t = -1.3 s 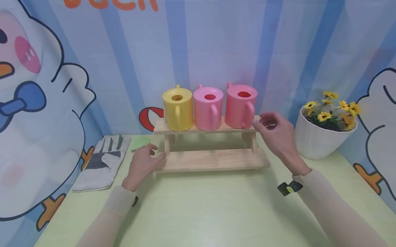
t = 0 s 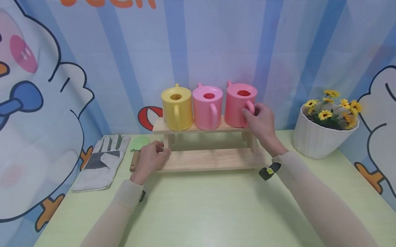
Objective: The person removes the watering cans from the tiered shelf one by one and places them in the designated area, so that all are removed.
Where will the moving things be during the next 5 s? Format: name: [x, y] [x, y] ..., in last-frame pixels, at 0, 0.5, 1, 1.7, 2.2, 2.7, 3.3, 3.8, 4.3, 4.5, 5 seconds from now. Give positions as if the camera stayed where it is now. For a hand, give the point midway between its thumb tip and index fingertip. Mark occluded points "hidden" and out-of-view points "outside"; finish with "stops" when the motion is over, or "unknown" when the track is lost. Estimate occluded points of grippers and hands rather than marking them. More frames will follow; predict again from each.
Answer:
coral pink watering can: [240, 106] [240, 106] [241, 106] [241, 106] [243, 108] [247, 113] [254, 128] [258, 142] [262, 158] [263, 164] [262, 174]
right hand: [241, 110] [239, 108] [237, 108] [241, 112] [247, 116] [250, 122] [257, 136] [262, 151] [267, 167] [268, 173] [267, 182]

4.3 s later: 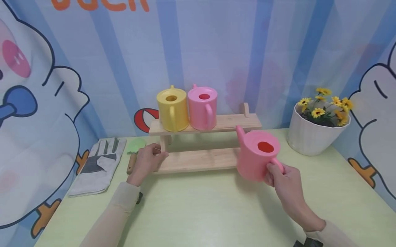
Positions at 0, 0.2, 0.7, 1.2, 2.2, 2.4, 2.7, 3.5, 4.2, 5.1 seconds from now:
coral pink watering can: [257, 156] [258, 162] [257, 172] [257, 177] [258, 182] [258, 182] [258, 182] [251, 188] stops
left hand: [167, 148] [167, 148] [167, 148] [167, 148] [167, 149] [166, 150] [164, 152] [161, 155] stops
right hand: [262, 166] [264, 171] [263, 180] [264, 186] [262, 192] [260, 192] [262, 188] [264, 145] [225, 115] [207, 110]

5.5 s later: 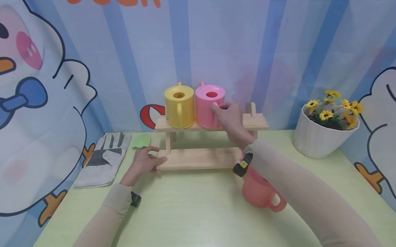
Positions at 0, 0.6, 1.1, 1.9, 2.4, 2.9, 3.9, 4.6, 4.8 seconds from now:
light pink watering can: [210, 106] [210, 106] [210, 106] [213, 107] [216, 107] [219, 109] [225, 125] [226, 143] [225, 149]
right hand: [212, 109] [209, 111] [211, 112] [215, 112] [219, 112] [222, 115] [232, 134] [231, 153] [230, 158]

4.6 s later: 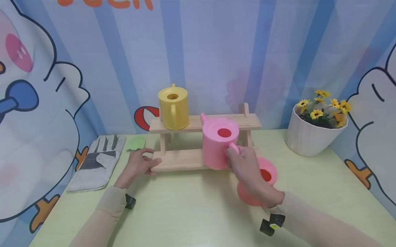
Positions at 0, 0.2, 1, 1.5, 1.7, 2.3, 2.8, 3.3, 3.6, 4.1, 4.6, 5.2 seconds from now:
light pink watering can: [220, 143] [219, 149] [218, 171] [221, 178] [221, 181] [222, 184] [222, 185] stops
right hand: [225, 153] [224, 157] [225, 180] [226, 187] [226, 190] [224, 194] [225, 196] [223, 195] [226, 195] [230, 192] [234, 188] [227, 165]

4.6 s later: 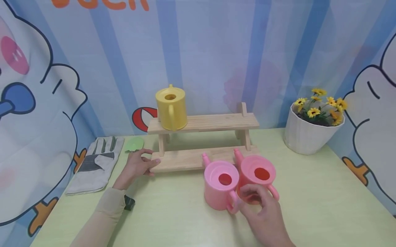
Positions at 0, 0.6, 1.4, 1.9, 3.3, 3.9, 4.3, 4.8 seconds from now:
right hand: [233, 187] [225, 165] [191, 131] [178, 119] [168, 120] [167, 118] [166, 115] [172, 114]

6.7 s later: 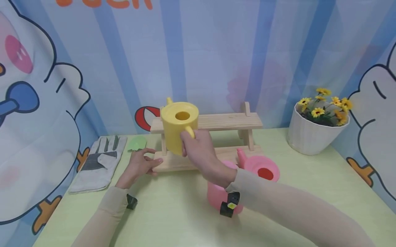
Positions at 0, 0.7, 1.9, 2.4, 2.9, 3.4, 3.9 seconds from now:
yellow watering can: [180, 128] [181, 150] [181, 182] [182, 186] stops
right hand: [185, 141] [186, 163] [184, 196] [184, 199] [184, 201] stops

